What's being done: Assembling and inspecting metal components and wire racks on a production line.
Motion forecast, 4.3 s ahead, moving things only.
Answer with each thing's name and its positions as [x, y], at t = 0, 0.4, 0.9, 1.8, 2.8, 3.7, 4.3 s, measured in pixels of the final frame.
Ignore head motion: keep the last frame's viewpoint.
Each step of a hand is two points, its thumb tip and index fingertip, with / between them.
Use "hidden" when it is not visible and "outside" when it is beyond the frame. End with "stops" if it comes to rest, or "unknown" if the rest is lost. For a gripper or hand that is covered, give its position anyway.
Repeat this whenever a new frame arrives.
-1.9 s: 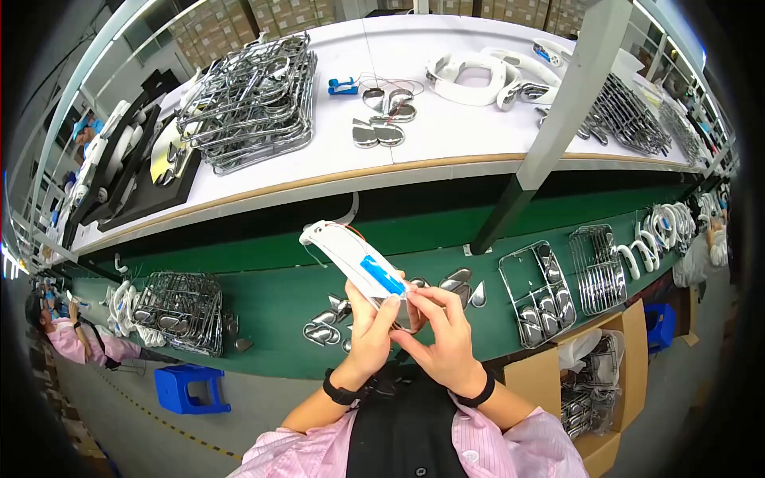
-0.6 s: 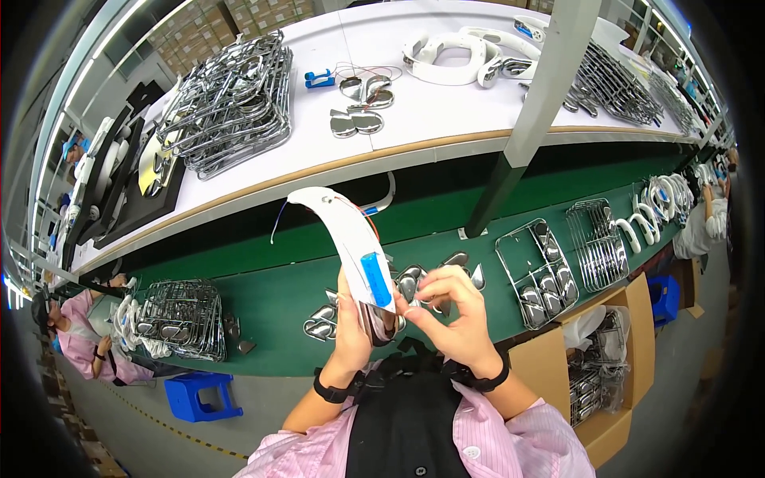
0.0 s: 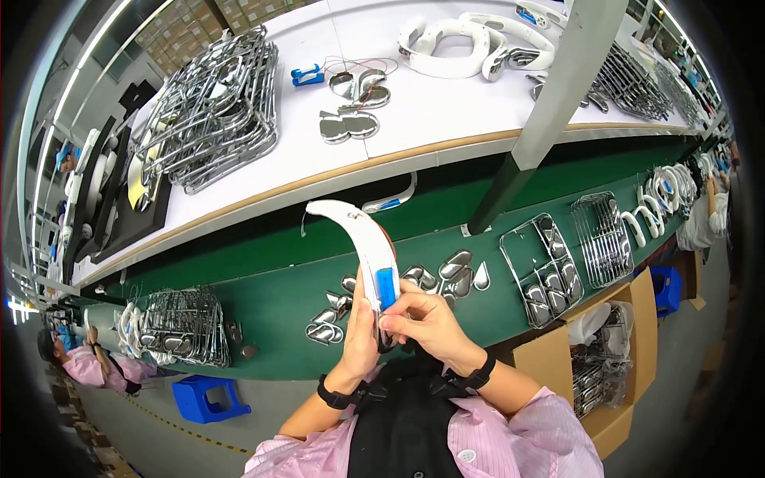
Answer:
white curved housing with blue battery: [372, 253] [351, 231] [359, 226] [384, 210] stops
white curved housing with blue battery: [398, 198] hidden hidden [348, 315] [328, 275] [337, 287] [338, 289]
chrome teardrop cover: [384, 335] [343, 296] hidden hidden hidden hidden hidden
chrome teardrop cover: hidden hidden hidden [479, 278] [386, 315] [394, 324] [398, 332]
left hand: [363, 298]/[369, 261] [348, 286]/[335, 256] [310, 262]/[291, 243] [337, 316]/[347, 313] [363, 318]/[351, 264] [382, 312]/[361, 272] [382, 329]/[347, 259]
right hand: [384, 324]/[385, 320] [416, 211]/[432, 211] [410, 202]/[409, 205] [476, 282]/[488, 277] [389, 333]/[397, 293] [390, 344]/[411, 289] [383, 349]/[388, 342]

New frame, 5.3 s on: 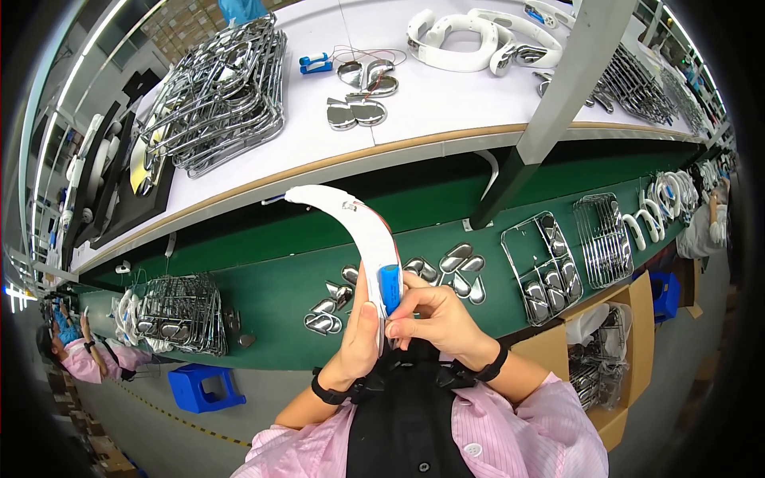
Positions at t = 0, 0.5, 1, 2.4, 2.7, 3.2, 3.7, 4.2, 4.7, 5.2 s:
white curved housing with blue battery: [372, 241] [411, 223] [387, 186] [431, 177] stops
chrome wire rack with metal covers: [541, 268] [541, 268] [541, 268] [548, 293] [424, 289] [317, 310] [298, 289] [319, 290] [308, 282] [317, 280]
chrome teardrop cover: [390, 335] [360, 309] hidden hidden hidden hidden hidden hidden hidden hidden
pair of chrome teardrop covers: hidden hidden hidden [550, 350] [463, 341] [354, 356] [344, 329] [358, 306] [371, 291] hidden
pair of chrome teardrop covers: hidden hidden hidden hidden [420, 337] [313, 354] [302, 327] [309, 327] [312, 318] [320, 312]
left hand: [365, 302]/[376, 252] [370, 297]/[363, 258] [349, 228]/[331, 205] [330, 324]/[323, 313] [350, 304]/[377, 300] [267, 334]/[285, 321] [246, 317]/[265, 302] [275, 313]/[292, 306] [250, 310]/[269, 297] [258, 305]/[280, 290]
right hand: [392, 329]/[391, 322] [460, 298]/[463, 298] [481, 314]/[487, 315] [565, 335]/[549, 305] [493, 319]/[446, 301] [363, 314]/[353, 311] [357, 342]/[350, 321] [351, 303]/[350, 301] [367, 296]/[373, 283] [337, 336]/[323, 316]

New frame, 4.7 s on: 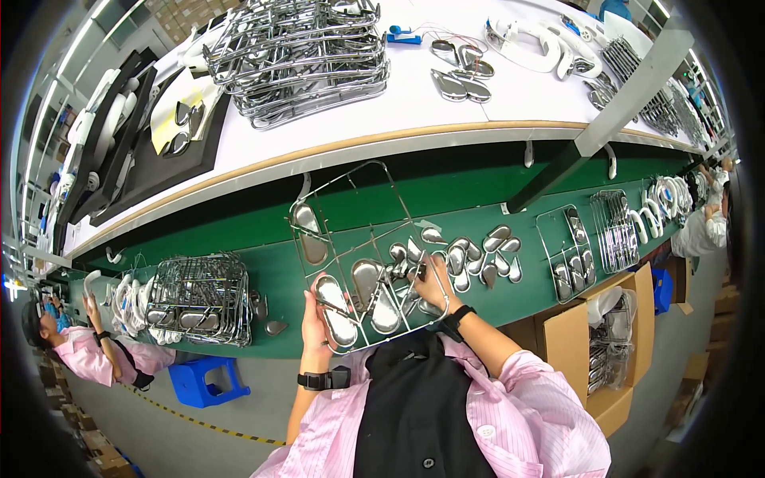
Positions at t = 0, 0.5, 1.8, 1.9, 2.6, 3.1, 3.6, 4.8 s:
white curved housing with blue battery: [305, 186] [305, 186] [305, 186] [305, 186] [305, 186] [305, 186] hidden [339, 317]
chrome wire rack with metal covers: [365, 259] [382, 256] [321, 281] [297, 283] [223, 4] [293, 6] [298, 30] [298, 30]
pair of chrome teardrop covers: [375, 296] [396, 288] [403, 272] [400, 273] hidden hidden hidden hidden
left hand: [304, 291]/[324, 276] [321, 284]/[344, 267] [263, 315]/[279, 301] [245, 329]/[255, 311] [206, 8]/[203, 23] [225, 15]/[219, 24] [276, 284]/[276, 275] [349, 332]/[349, 305]
right hand: [415, 275]/[420, 262] [416, 312]/[399, 292] [395, 284]/[403, 263] [394, 290]/[402, 261] [451, 293]/[456, 284] [463, 266]/[464, 265] [435, 188]/[444, 184] [439, 269]/[432, 244]

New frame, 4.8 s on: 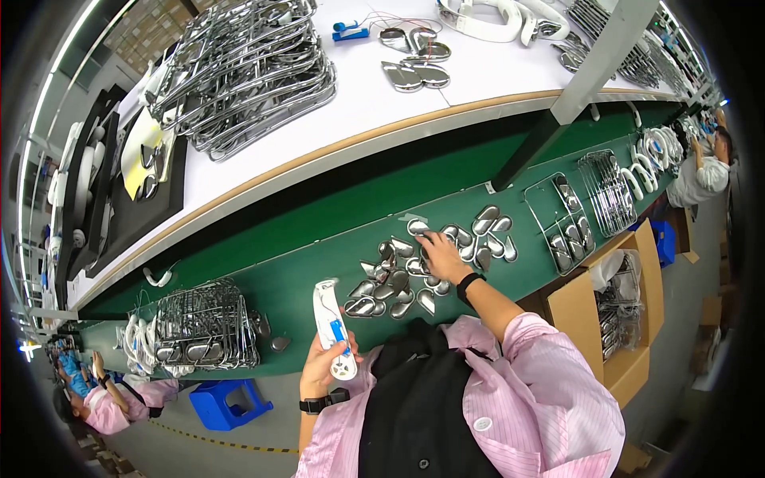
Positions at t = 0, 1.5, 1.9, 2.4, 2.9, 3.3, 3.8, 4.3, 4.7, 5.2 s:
white curved housing with blue battery: [333, 329] [303, 302] [312, 311] [312, 338] [314, 370] [311, 361] [306, 373] [349, 246] [411, 178] [459, 155]
chrome teardrop cover: [421, 229] [376, 321] [389, 328] [390, 331] [399, 333] [376, 341] [388, 342] [394, 291] hidden hidden
left hand: [346, 342]/[343, 315] [338, 311]/[331, 280] [376, 310]/[343, 282] [368, 321]/[343, 281] [375, 336]/[328, 273] [327, 313]/[362, 278] [357, 310]/[373, 267] [372, 266]/[372, 248] [325, 300]/[322, 293] [268, 258]/[260, 245]
right hand: [430, 261]/[419, 237] [378, 333]/[376, 301] [383, 347]/[383, 310] [400, 339]/[398, 307] [385, 346]/[378, 338] [394, 328]/[396, 313] [385, 331]/[386, 328] [385, 294]/[378, 272] [428, 213]/[433, 195] [423, 235]/[413, 224]

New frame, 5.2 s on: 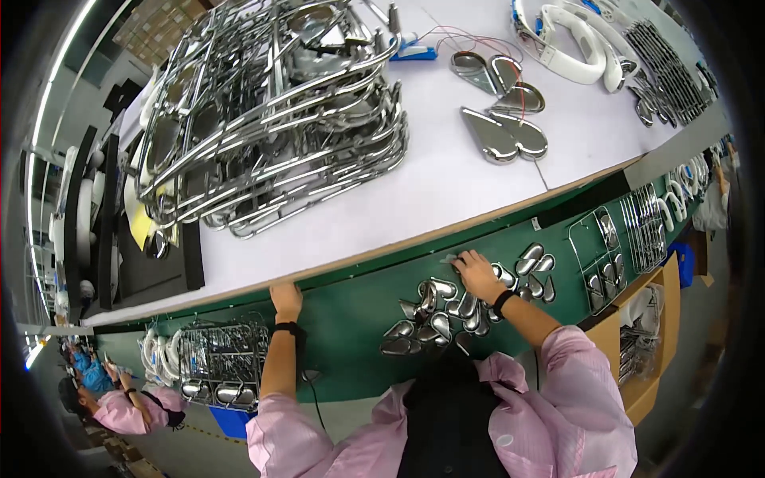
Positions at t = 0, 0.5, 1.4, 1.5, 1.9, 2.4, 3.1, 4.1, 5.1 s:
white curved housing with blue battery: [559, 184] [644, 149] stops
white curved housing with blue battery: hidden hidden hidden [381, 246] [387, 391] [383, 473] outside [395, 456] [396, 418]
chrome teardrop cover: hidden hidden hidden [450, 285] [446, 313] [424, 394] [429, 413] [434, 409] [426, 410]
left hand: [297, 288]/[288, 274] [310, 255]/[304, 249] [337, 254]/[333, 235] [341, 256]/[338, 238] [354, 311]/[351, 296] [376, 366]/[422, 342] [419, 398]/[400, 362] [417, 395]/[403, 362] [403, 408]/[410, 377]
right hand: [464, 273]/[455, 261] [452, 286]/[449, 272] [458, 269]/[469, 270] [462, 273]/[448, 278] [459, 299]/[434, 309] [428, 408]/[437, 385] [427, 425]/[433, 410] [430, 424]/[433, 408] [436, 404]/[436, 393]

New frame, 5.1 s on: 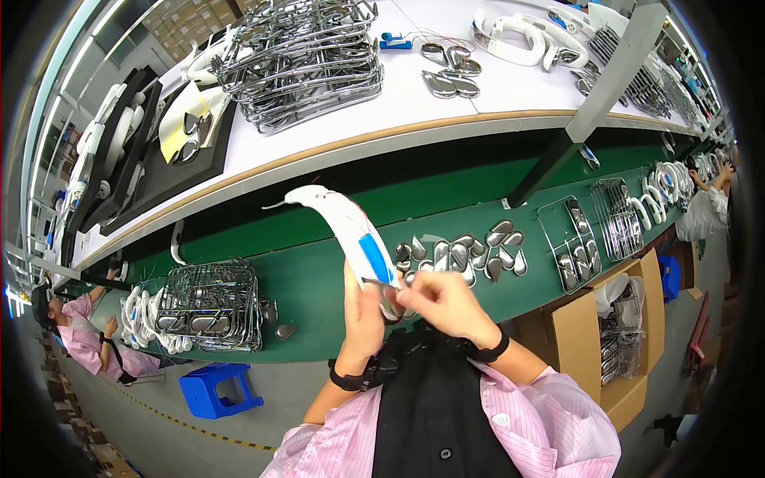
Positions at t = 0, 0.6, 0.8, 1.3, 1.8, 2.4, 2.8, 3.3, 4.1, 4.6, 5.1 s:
white curved housing with blue battery: [357, 239] [390, 222] [396, 214] [377, 227] [370, 192] [456, 173] stops
chrome wire rack with metal covers: [569, 244] [569, 244] [569, 244] [569, 244] [569, 244] [572, 232] [551, 248] [423, 285] [352, 269] [393, 286] [405, 261]
chrome teardrop cover: [391, 304] [401, 315] [398, 295] hidden hidden hidden hidden hidden hidden hidden hidden
pair of chrome teardrop covers: hidden hidden hidden [569, 270] [569, 270] [575, 256] [587, 290] [477, 301] [415, 298] [418, 294] [476, 249]
left hand: [367, 278]/[377, 258] [385, 285]/[390, 243] [390, 262]/[397, 237] [359, 259]/[355, 235] [343, 243]/[330, 223] [360, 311]/[356, 299] [468, 257]/[480, 259] [351, 305]/[384, 298] [288, 285]/[316, 279] [343, 277]/[365, 280] [346, 271]/[369, 269]
right hand: [400, 300]/[402, 299] [403, 301]/[403, 298] [404, 278]/[404, 276] [490, 314]/[493, 318] [553, 284]/[564, 277] [569, 267]/[577, 266] [601, 290]/[576, 289] [496, 265]/[471, 276] [433, 291]/[427, 282] [415, 300]/[409, 298] [473, 256]/[479, 240]

